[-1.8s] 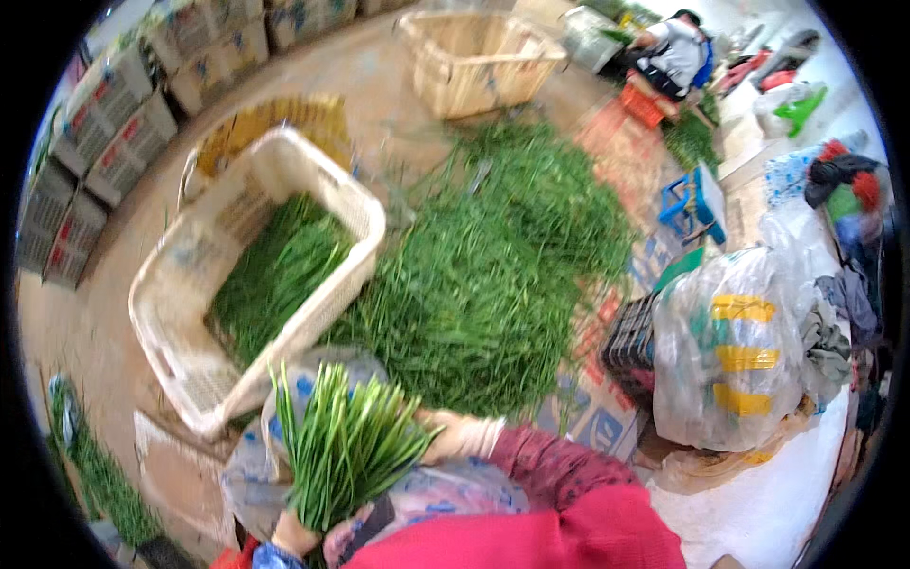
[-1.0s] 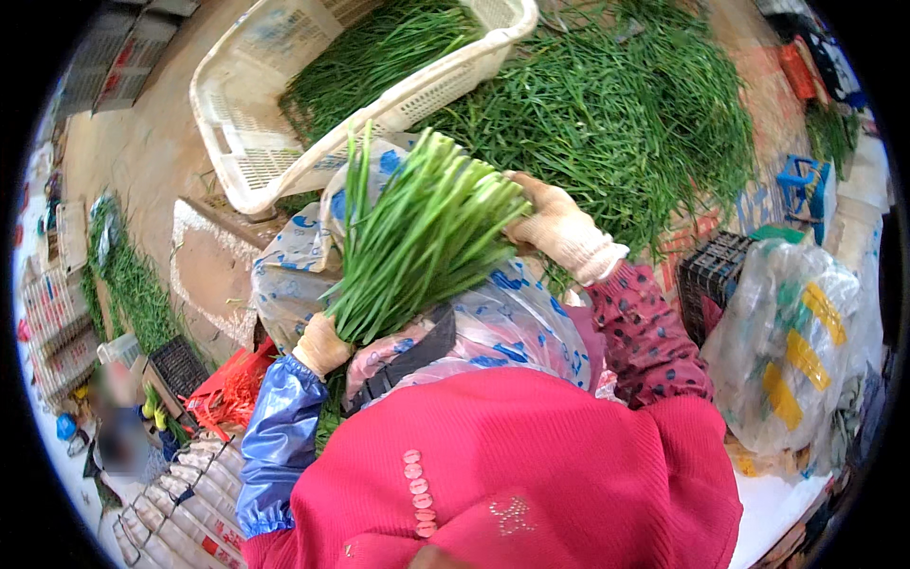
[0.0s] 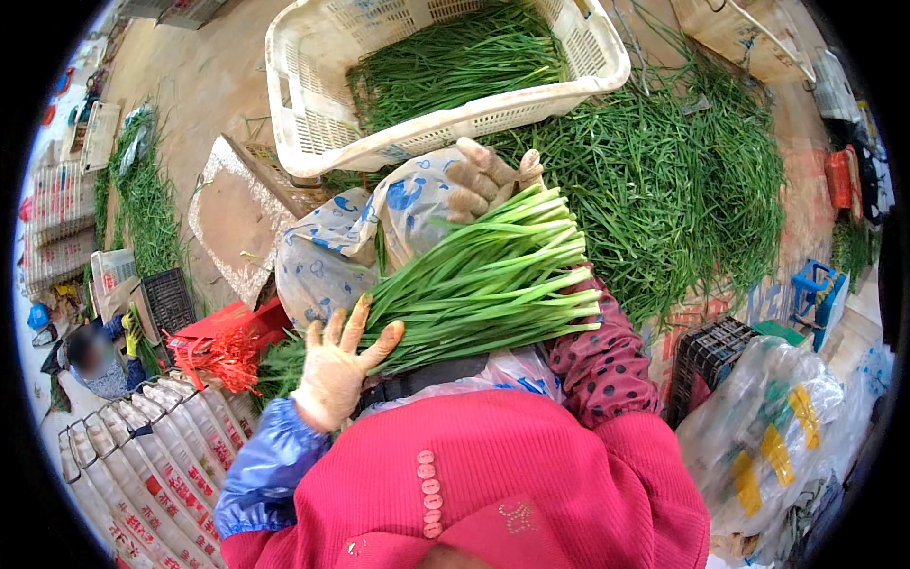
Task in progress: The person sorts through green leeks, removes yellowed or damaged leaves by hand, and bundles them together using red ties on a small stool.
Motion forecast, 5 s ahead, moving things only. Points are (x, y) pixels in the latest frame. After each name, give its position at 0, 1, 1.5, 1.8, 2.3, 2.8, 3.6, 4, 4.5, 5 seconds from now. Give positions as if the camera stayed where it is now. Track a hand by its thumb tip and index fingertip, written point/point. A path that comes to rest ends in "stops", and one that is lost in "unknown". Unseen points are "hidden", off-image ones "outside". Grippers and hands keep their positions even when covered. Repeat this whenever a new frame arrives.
bunch of green leeks: (455, 292) (458, 323) (478, 303) (449, 306) (476, 288) (488, 291) (454, 273) (458, 282) (453, 288) (448, 295)
left hand: (367, 361)/(407, 329) (449, 350)/(461, 281) (452, 355)/(445, 271) (451, 350)/(436, 266) (453, 344)/(434, 267) (457, 354)/(435, 262) (390, 322)/(430, 282) (414, 346)/(439, 282) (408, 346)/(431, 286) (401, 341)/(422, 289)
right hand: (536, 152)/(466, 145) (480, 288)/(444, 254) (745, 136)/(730, 113) (467, 293)/(463, 258) (480, 425)/(452, 415) (555, 240)/(564, 211) (537, 321)/(547, 228) (579, 207)/(565, 186) (515, 253)/(506, 230) (598, 222)/(613, 189)

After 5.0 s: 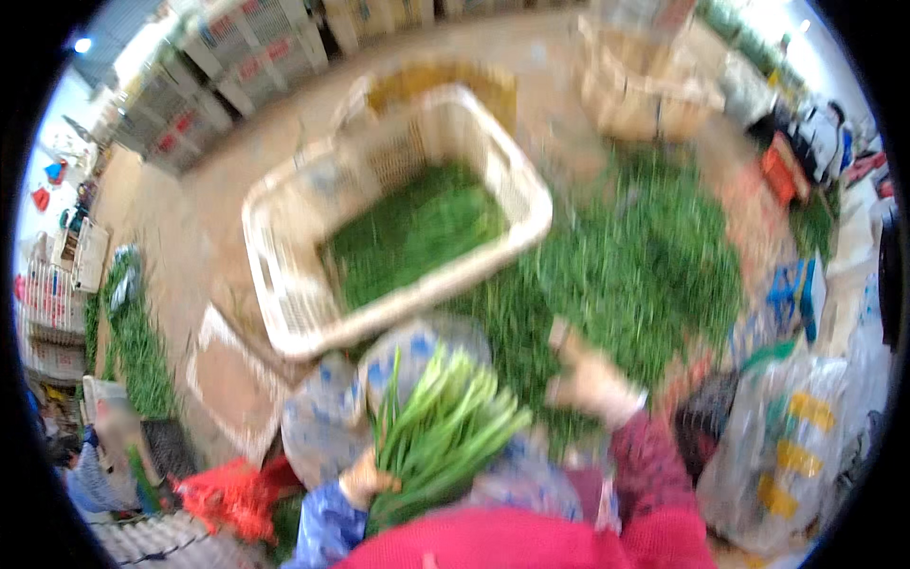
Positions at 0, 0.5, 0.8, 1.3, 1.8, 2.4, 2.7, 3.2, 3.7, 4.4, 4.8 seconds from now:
bunch of green leeks: (434, 441) (440, 421) (413, 434) (421, 424) (455, 417) (482, 392) (572, 161) (425, 369) (362, 453) (351, 376) (473, 327)
left hand: (399, 486)/(411, 439) (414, 459)/(438, 437) (363, 467)/(379, 389) (437, 439)/(389, 370) (472, 455)/(460, 367) (491, 446)/(452, 375) (370, 449)/(340, 398) (303, 446)/(221, 304) (305, 410)/(333, 320) (329, 393)/(344, 337) (401, 476)/(407, 441)
right hand: (550, 352)/(558, 316) (487, 417)/(473, 311) (474, 417)/(436, 318) (451, 449)/(430, 329) (481, 395)/(474, 320) (500, 327)/(497, 269) (754, 1)/outside (323, 269)/(306, 196) (209, 394)/(195, 357) (373, 443)/(363, 348) (474, 374)/(449, 335)

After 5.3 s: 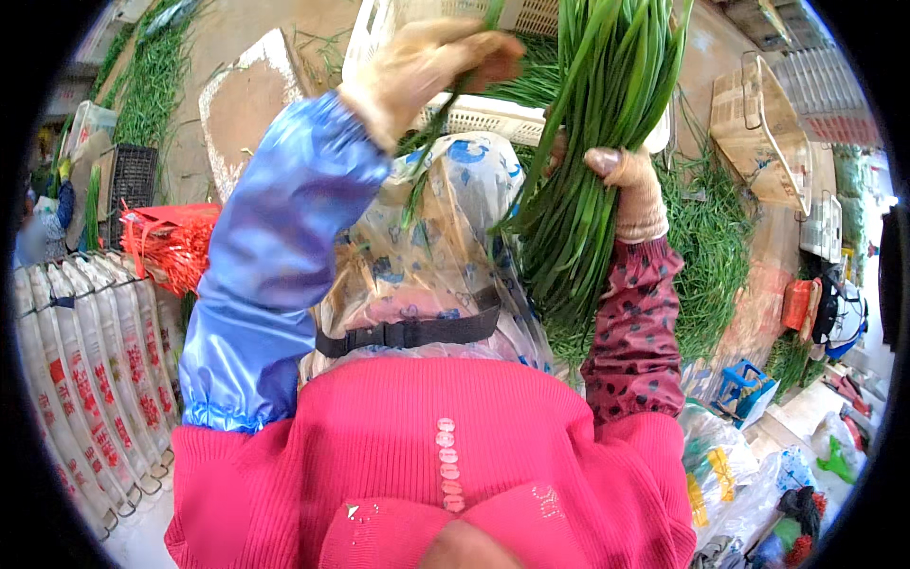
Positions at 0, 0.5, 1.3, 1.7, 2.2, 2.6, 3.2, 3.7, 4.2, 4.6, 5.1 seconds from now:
bunch of green leeks: (597, 142) (509, 91) (423, 149) (381, 139) (382, 140) (406, 145) (403, 112) (387, 92) (232, 87) (298, 85) (277, 106)
red tie: hidden hidden hidden hidden (220, 286) (276, 301) (265, 207) (266, 137) (239, 94) stops
left hand: (494, 41)/(510, 49) (539, 11)/outside (223, 292)/(226, 305) (276, 310)/(276, 313) (222, 287)/(227, 288) (298, 329)/(302, 335) (254, 213)/(255, 217) (231, 90)/(225, 96) (234, 88)/(269, 66) (245, 159)/(276, 158) (227, 133)/(230, 126)
right hand: (589, 153)/(565, 121) (525, 109)/(524, 87) (440, 170)/(420, 164) (398, 154)/(389, 154) (397, 158)/(386, 156) (420, 163)/(403, 152) (414, 126)/(406, 129) (393, 106)/(389, 117) (280, 83)/(259, 60) (250, 136)/(237, 136) (318, 81)/(302, 67)

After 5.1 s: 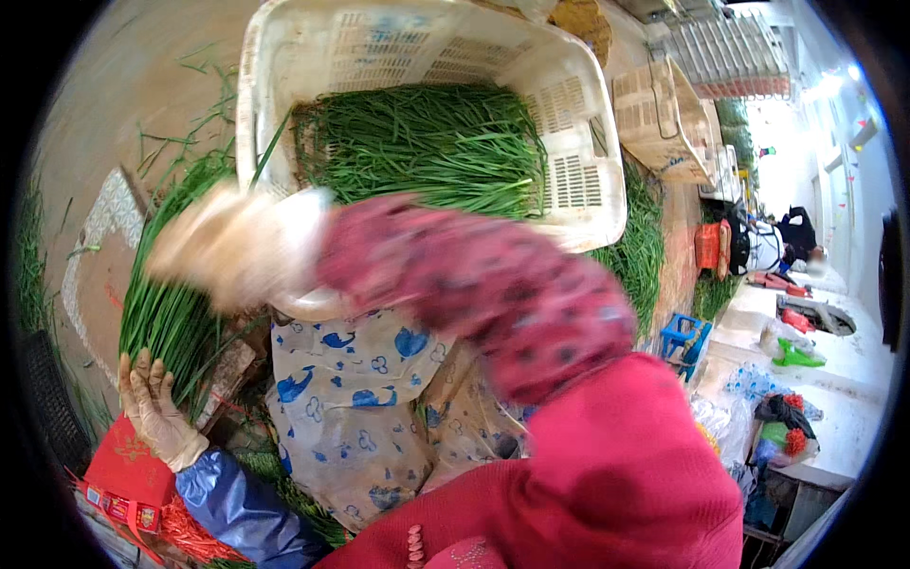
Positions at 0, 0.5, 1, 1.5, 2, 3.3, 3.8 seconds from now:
bunch of green leeks: (462, 185) (462, 185) (463, 175) (453, 170) (466, 156) (476, 158) (468, 171)
left hand: (134, 374)/(127, 351) (474, 208)/(479, 169) (466, 224)/(472, 187) (447, 203)/(453, 181) (467, 172)/(478, 146) (479, 125)/(492, 132) (492, 181)/(488, 154)
right hand: (221, 280)/(185, 257) (580, 223)/(576, 212) (576, 238)/(576, 225) (568, 237)/(575, 230) (560, 209)/(560, 184) (476, 148)/(475, 123) (469, 149)/(463, 129)

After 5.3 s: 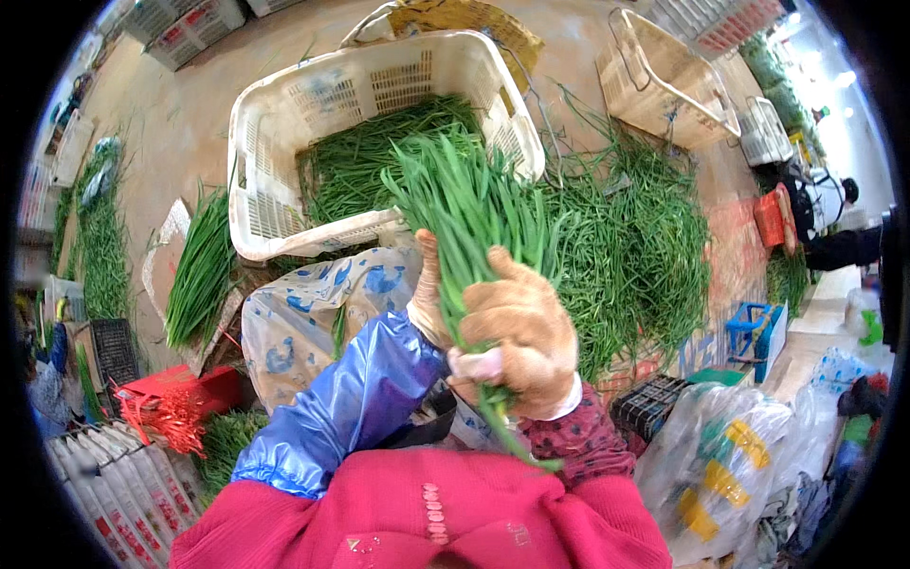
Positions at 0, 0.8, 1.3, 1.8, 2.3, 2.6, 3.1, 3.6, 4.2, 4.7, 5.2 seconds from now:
bunch of green leeks: (476, 235) (508, 245) (556, 179) (497, 278) (625, 229) (561, 229) (611, 246) (577, 265) (430, 275) (425, 318) (407, 354)
left hand: (415, 234)/(505, 226) (506, 282)/(518, 267) (531, 293)/(544, 247) (486, 315)/(502, 281) (506, 314)/(525, 250) (462, 347)/(464, 291) (511, 378)/(538, 351) (499, 227)/(582, 218) (444, 281)/(469, 286) (392, 391)/(407, 378) (358, 430)/(367, 423)
right hand: (465, 358)/(480, 355) (583, 280)/(527, 248) (539, 267)/(571, 215) (509, 290)/(536, 247) (558, 243)/(573, 238) (547, 243)/(561, 234) (594, 266)/(602, 241) (555, 297)/(562, 249) (483, 342)/(471, 301) (534, 278)/(500, 254) (545, 286)/(531, 279)

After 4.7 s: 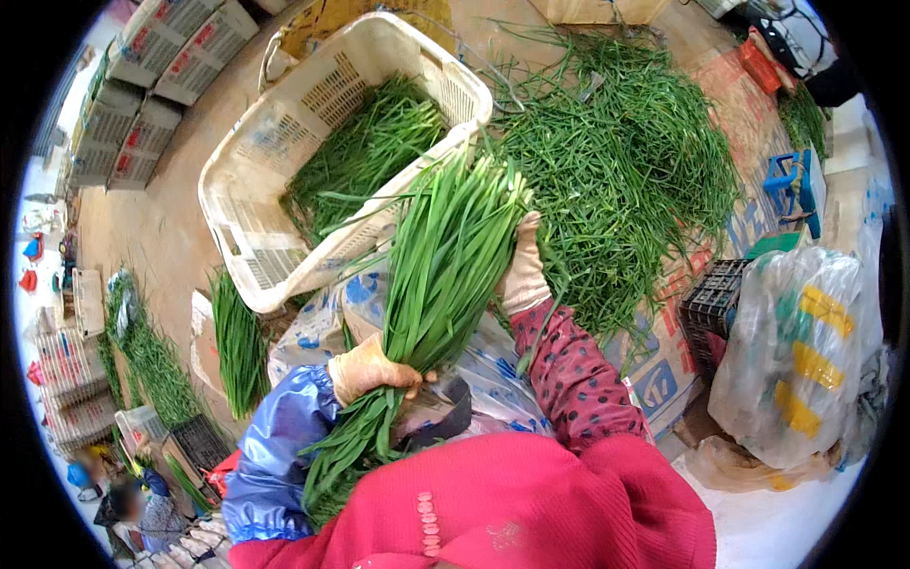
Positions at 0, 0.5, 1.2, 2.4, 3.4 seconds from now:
bunch of green leeks: (427, 299) (425, 341) (423, 354) (417, 340) (421, 354)
left hand: (419, 383)/(433, 364) (400, 432)/(409, 421) (374, 385)/(396, 357) (339, 404)/(354, 333) (348, 392)/(378, 343)
right hand: (530, 213)/(489, 202) (557, 215)/(541, 214) (439, 356)/(376, 321) (480, 307)/(501, 268) (469, 249)/(478, 251)

